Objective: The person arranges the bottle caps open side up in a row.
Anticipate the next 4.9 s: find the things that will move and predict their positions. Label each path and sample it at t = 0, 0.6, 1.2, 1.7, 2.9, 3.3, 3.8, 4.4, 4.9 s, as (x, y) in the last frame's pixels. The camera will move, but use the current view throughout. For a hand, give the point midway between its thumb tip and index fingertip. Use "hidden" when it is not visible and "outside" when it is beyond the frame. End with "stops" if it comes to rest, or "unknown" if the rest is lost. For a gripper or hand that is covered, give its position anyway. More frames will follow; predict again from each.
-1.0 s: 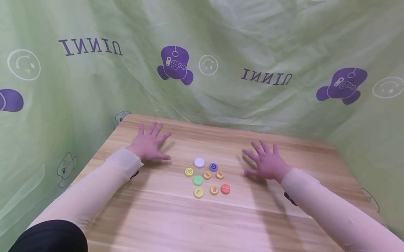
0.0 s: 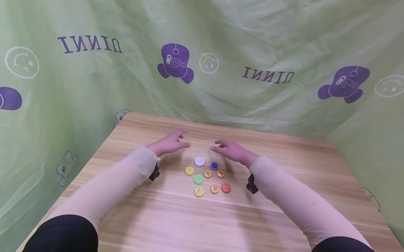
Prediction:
white bottle cap: (200, 161) (200, 161) (200, 160) (200, 159) (197, 141) (196, 142) stops
left hand: (189, 138) (197, 152) (197, 159) (200, 158) (194, 139) (192, 139) (194, 140) (193, 141) (188, 152)
right hand: (214, 146) (202, 151) (202, 161) (202, 163) (202, 141) (202, 141) (201, 143) (203, 145) (196, 156)

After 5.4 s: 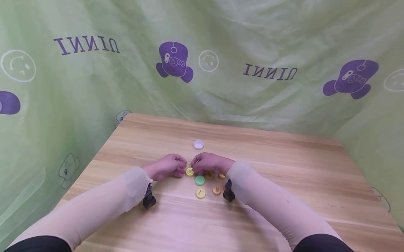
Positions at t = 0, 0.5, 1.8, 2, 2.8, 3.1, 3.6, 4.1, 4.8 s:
yellow bottle cap with round logo: (190, 172) (190, 170) (200, 144) (203, 142) (210, 142) (210, 144) (209, 144) stops
left hand: (186, 167) (189, 170) (195, 142) (199, 141) (207, 136) (208, 137) (202, 136) (197, 135) (208, 155)
right hand: (192, 171) (193, 174) (202, 142) (205, 141) (214, 141) (214, 144) (211, 143) (209, 145) (213, 153)

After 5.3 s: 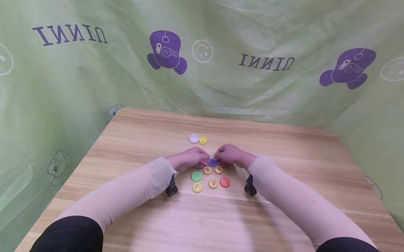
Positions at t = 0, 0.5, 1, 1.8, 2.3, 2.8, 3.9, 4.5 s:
blue bottle cap: (213, 162) (210, 158) (209, 150) (211, 130) (210, 131) (211, 134) (213, 141) (210, 142)
left hand: (209, 160) (208, 156) (208, 149) (208, 129) (206, 125) (211, 129) (213, 132) (203, 127)
right hand: (214, 159) (211, 161) (210, 151) (215, 128) (218, 126) (218, 129) (217, 137) (213, 138)

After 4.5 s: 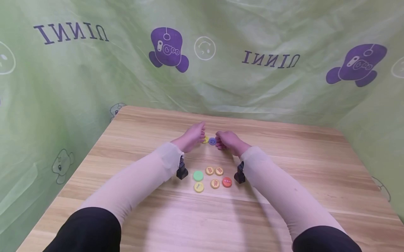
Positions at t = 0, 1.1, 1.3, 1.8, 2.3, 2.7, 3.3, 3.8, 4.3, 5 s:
green bottle cap: (198, 176) (198, 176) (198, 175) (195, 171) (195, 155) (203, 141) (213, 136) (220, 137) (224, 142) (221, 142)
left hand: (205, 126) (194, 170) (194, 170) (192, 168) (192, 153) (198, 141) (210, 132) (217, 135) (222, 139) (212, 153)
right hand: (215, 138) (201, 172) (200, 173) (197, 174) (198, 157) (206, 143) (217, 134) (224, 136) (226, 141) (225, 141)

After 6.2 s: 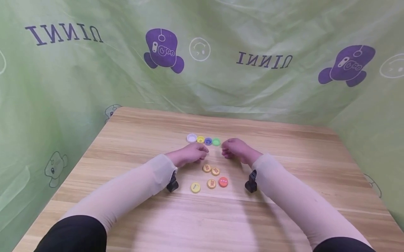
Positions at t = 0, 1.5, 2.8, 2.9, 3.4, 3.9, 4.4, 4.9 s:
orange bottle cap with red print: (206, 168) (208, 163) (224, 139) (226, 139) (230, 142) (231, 144) (228, 144) (223, 142)
left hand: (208, 155) (204, 160) (222, 138) (223, 137) (229, 139) (231, 142) (219, 135) (208, 137)
right hand: (222, 147) (210, 166) (227, 137) (229, 136) (232, 140) (232, 142) (231, 142) (227, 141)

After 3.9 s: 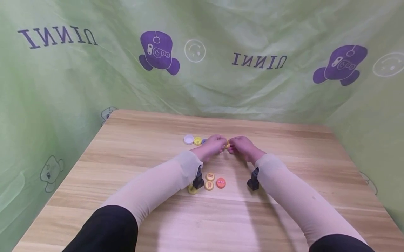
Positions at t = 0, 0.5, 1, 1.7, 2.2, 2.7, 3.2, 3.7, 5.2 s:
red bottle cap: (221, 183) (221, 183) (221, 183) (221, 183) (222, 183) (222, 182) (224, 184) (223, 177) (220, 139)
left hand: (228, 143) (215, 136) (205, 139) (219, 174) (223, 186) (219, 177) (221, 181) (223, 178) (217, 137)
right hand: (229, 143) (228, 143) (224, 141) (223, 161) (225, 172) (225, 175) (228, 180) (224, 181) (223, 138)

